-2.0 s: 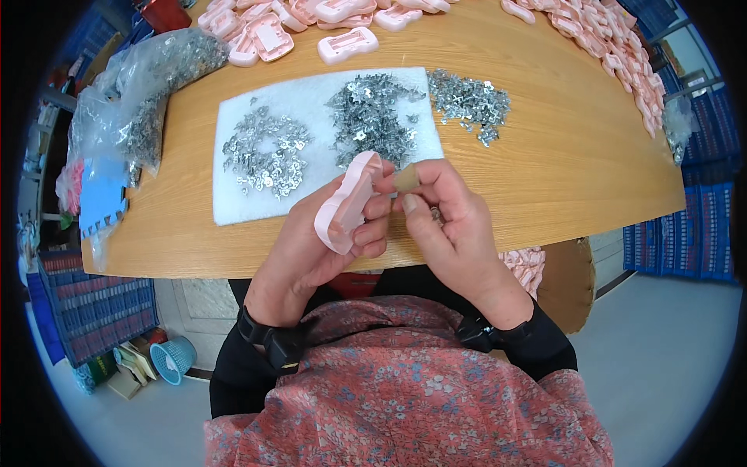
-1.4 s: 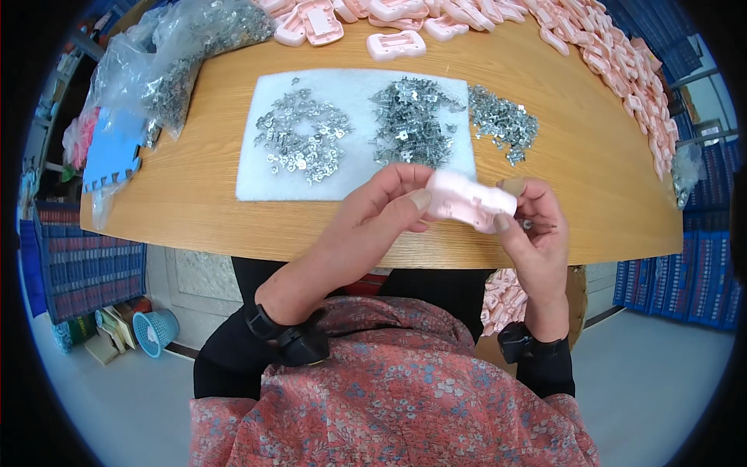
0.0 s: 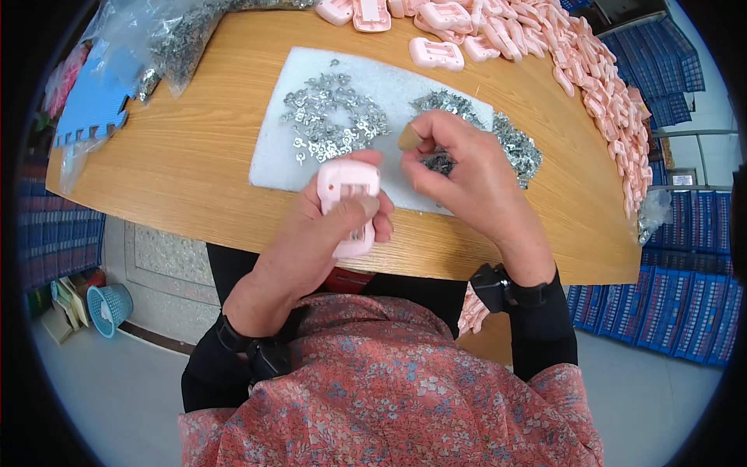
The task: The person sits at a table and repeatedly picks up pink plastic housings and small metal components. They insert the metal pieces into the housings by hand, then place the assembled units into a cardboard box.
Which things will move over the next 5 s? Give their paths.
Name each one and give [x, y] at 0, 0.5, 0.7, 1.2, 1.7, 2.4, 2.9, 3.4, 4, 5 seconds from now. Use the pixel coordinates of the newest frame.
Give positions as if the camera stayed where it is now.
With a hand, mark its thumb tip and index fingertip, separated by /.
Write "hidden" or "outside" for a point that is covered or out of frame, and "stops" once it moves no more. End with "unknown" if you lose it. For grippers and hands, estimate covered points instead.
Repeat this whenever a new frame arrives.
pink plastic housing: [348, 207] [368, 200] [371, 201] [375, 204] [384, 215] [393, 217] [399, 220] [402, 218] [410, 233] [363, 225]
small screwdriver: [435, 181] [449, 193] [448, 194] [469, 176] [443, 192] [465, 200] [427, 240] [473, 218] [474, 195] [448, 204]
small metal contact: hidden [409, 201] [406, 202] [412, 185] [397, 190] [411, 196] hidden hidden hidden hidden
left hand: [372, 194]/[378, 160] [398, 198]/[396, 160] [400, 200]/[399, 159] [353, 151]/[408, 165] [367, 160]/[416, 192] [375, 161]/[423, 194] [390, 161]/[427, 187] [387, 162]/[431, 179] [408, 214]/[416, 189] [366, 190]/[404, 203]
right hand: [413, 167]/[417, 146] [417, 204]/[423, 181] [415, 203]/[424, 181] [422, 186]/[430, 167] [408, 191]/[419, 174] [425, 197]/[436, 185] [428, 210]/[429, 195] [436, 204]/[445, 174] [432, 207]/[433, 183] [404, 216]/[406, 193]

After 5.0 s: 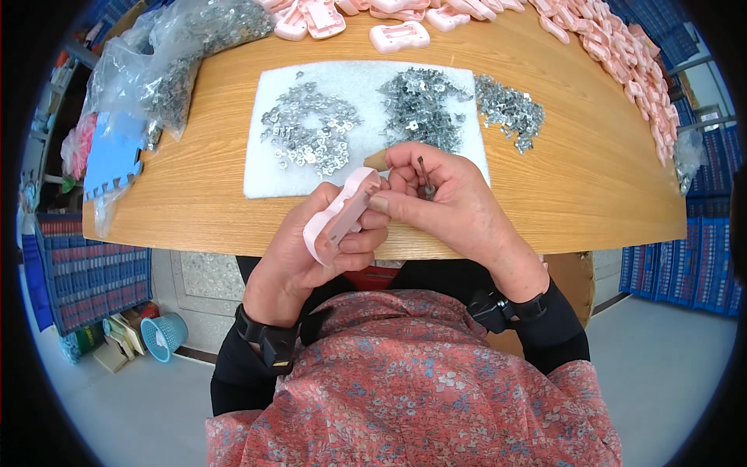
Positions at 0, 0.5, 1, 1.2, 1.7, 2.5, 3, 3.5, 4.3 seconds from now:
pink plastic housing: [342, 215] [332, 236] [295, 216] [308, 209] [343, 213] [393, 193] [394, 192] [402, 199] [413, 215]
small screwdriver: [425, 179] [453, 152] [485, 152] [481, 183] [471, 179] [494, 201] [484, 204] [492, 161] hidden
small metal contact: hidden hidden hidden hidden [446, 174] [440, 188] [432, 195] [438, 186] [421, 193]
left hand: [339, 181]/[378, 187] [335, 206]/[371, 206] [279, 197]/[307, 179] [300, 188]/[328, 172] [351, 196]/[374, 174] [419, 188]/[425, 162] [425, 193]/[428, 162] [404, 167]/[430, 165] [401, 169]/[435, 170]
right hand: [377, 199]/[380, 177] [410, 169]/[414, 156] [463, 157]/[468, 147] [454, 184]/[464, 175] [449, 180]/[458, 171] [449, 192]/[454, 174] [444, 202]/[448, 182] [443, 178]/[449, 161] [442, 179]/[443, 159]

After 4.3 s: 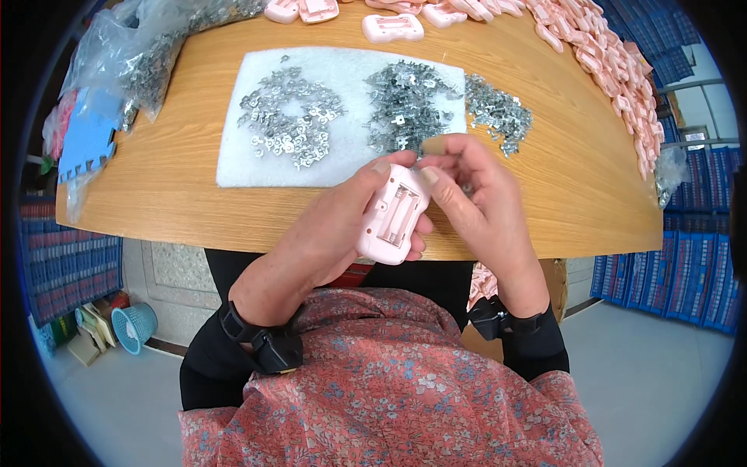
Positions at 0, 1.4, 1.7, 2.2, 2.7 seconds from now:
pink plastic housing: [393, 214] [381, 211] [457, 243] hidden hidden
small screwdriver: hidden [477, 191] [505, 204] [540, 222] [564, 236]
left hand: [384, 164]/[418, 168] [389, 179]/[433, 180] [429, 204]/[446, 195] [390, 28]/[382, 19] [391, 33]/outside
right hand: [427, 178]/[429, 158] [435, 193]/[423, 168] [491, 227]/[479, 215] [564, 273]/[561, 274] [546, 226]/[551, 223]

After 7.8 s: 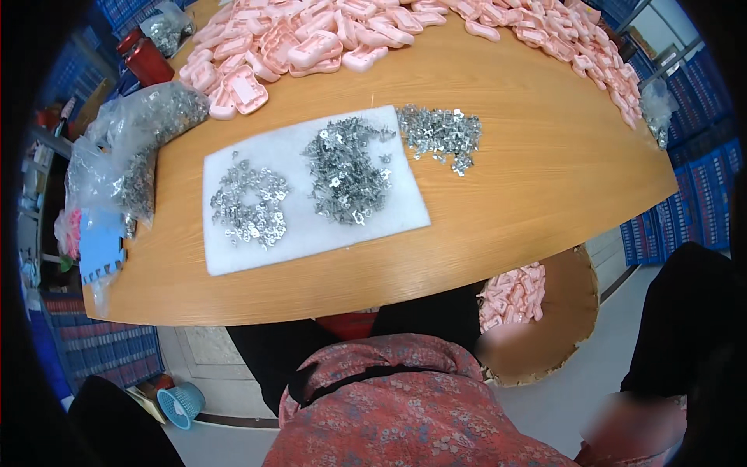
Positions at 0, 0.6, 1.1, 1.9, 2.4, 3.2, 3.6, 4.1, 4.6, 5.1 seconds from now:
pink plastic housing: hidden hidden [296, 285] [360, 214] [347, 214] [354, 252] [363, 254] [366, 261] [362, 254] [310, 246]
small screwdriver: hidden hidden [447, 176] [435, 240] [418, 239] [390, 237] [401, 221] [414, 202] [407, 224] [399, 248]
small metal contact: hidden hidden hidden [397, 226] [393, 210] [373, 223] [363, 230] [366, 234] hidden hidden
right hand: [534, 233]/[544, 217] [606, 150]/[620, 138] [451, 166]/[459, 165] [416, 223]/[421, 218] [399, 217]/[400, 217] [373, 240]/[378, 223] [382, 234]/[392, 217] [375, 227]/[374, 221] [381, 225]/[376, 210] [364, 235]/[356, 214]

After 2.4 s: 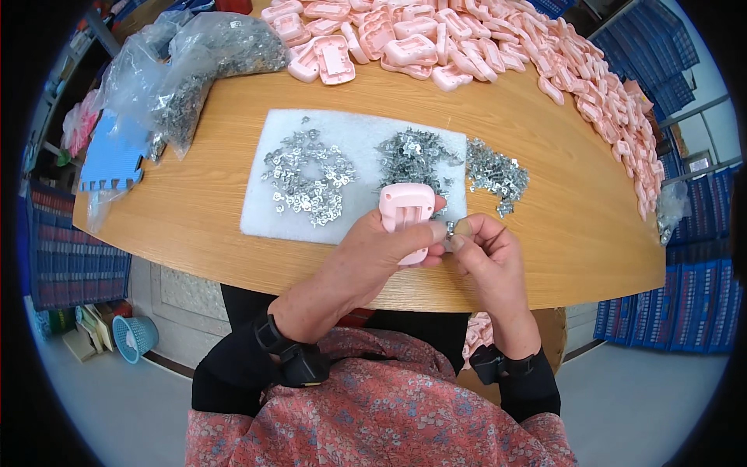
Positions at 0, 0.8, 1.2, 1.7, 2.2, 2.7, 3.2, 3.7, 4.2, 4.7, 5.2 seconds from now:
pink plastic housing: [407, 221] [399, 255] [404, 259] [406, 267] [411, 261] [367, 239] [369, 241] [463, 250] [367, 298] [319, 299] [310, 292]
small screwdriver: [465, 263] [444, 255] [456, 243] [469, 230] [460, 248] [449, 266] [433, 287] [425, 254] [417, 222] [375, 227] [339, 232]
small metal contact: [449, 231] [427, 236] [416, 239] [419, 244] hidden hidden hidden hidden hidden hidden hidden
left hand: [434, 220]/[439, 207] [387, 211]/[424, 223] [395, 215]/[421, 226] [401, 224]/[422, 229] [399, 241]/[418, 216] [372, 210]/[410, 215] [378, 216]/[407, 215] [428, 249]/[436, 205] [361, 286]/[388, 285] [302, 287]/[344, 270] [301, 288]/[337, 255]
right hand: [453, 239]/[453, 239] [427, 252]/[439, 239] [432, 249]/[445, 236] [432, 241]/[427, 234] [439, 241]/[434, 226] [422, 246]/[422, 225] [406, 258]/[411, 234] [478, 258]/[477, 233] [395, 221]/[397, 198] [334, 169]/[322, 161] [342, 218]/[330, 207]

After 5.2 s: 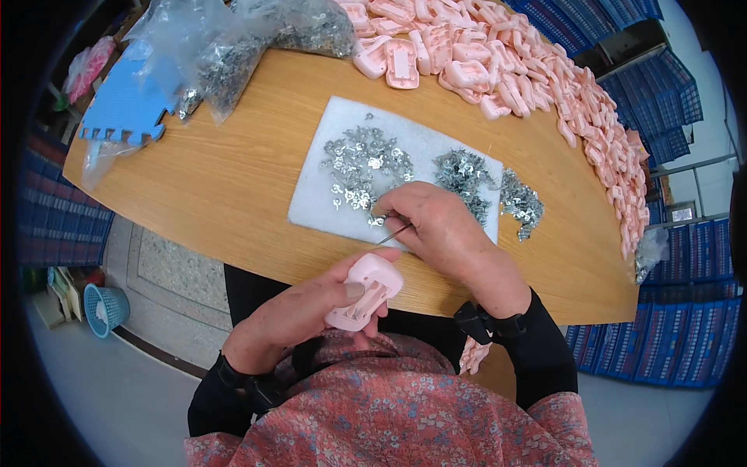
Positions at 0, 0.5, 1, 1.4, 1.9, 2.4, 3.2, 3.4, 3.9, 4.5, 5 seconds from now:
pink plastic housing: [364, 292] [359, 225] [384, 227] [378, 241] [387, 256] [391, 257] [396, 262] [393, 258] [402, 262] [400, 265] [418, 272]
small screwdriver: [393, 235] [466, 200] [450, 234] [467, 229] [449, 242] [424, 262] [452, 248] [451, 236] [449, 232] [462, 227] [473, 233]
small metal contact: [375, 218] [408, 217] [408, 243] [414, 246] [404, 235] hidden hidden hidden hidden hidden hidden
left hand: [366, 288]/[387, 256] [394, 233]/[376, 178] [403, 249]/[407, 191] [407, 251]/[405, 208] [366, 208]/[413, 216] [379, 211]/[414, 222] [392, 214]/[413, 222] [389, 214]/[409, 218] [407, 221]/[413, 222] [397, 219]/[417, 224] [413, 255]/[416, 239]
right hand: [397, 222]/[389, 209] [415, 217]/[419, 203] [414, 244]/[421, 234] [422, 242]/[438, 236] [415, 239]/[426, 233] [419, 248]/[426, 237] [418, 245]/[423, 234] [423, 241]/[424, 229] [420, 244]/[418, 229] [430, 241]/[425, 227] [437, 242]/[432, 231]

